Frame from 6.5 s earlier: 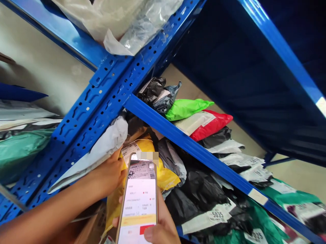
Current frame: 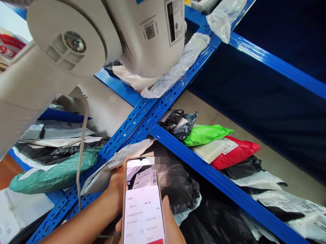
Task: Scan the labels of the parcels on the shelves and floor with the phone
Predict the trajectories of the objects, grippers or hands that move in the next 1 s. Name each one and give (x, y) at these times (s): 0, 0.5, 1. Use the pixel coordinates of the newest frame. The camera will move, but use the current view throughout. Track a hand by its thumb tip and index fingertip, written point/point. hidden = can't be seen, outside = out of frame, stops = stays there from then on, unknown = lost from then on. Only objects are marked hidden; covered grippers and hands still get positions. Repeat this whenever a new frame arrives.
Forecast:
smartphone: (143, 202) (148, 211) (153, 221)

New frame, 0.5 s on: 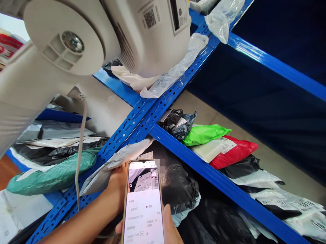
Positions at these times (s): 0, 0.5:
smartphone: (147, 211) (152, 220)

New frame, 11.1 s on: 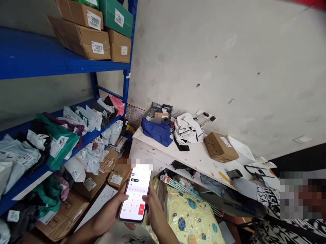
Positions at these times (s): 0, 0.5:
left hand: (127, 194)/(134, 182) (127, 196)/(133, 172)

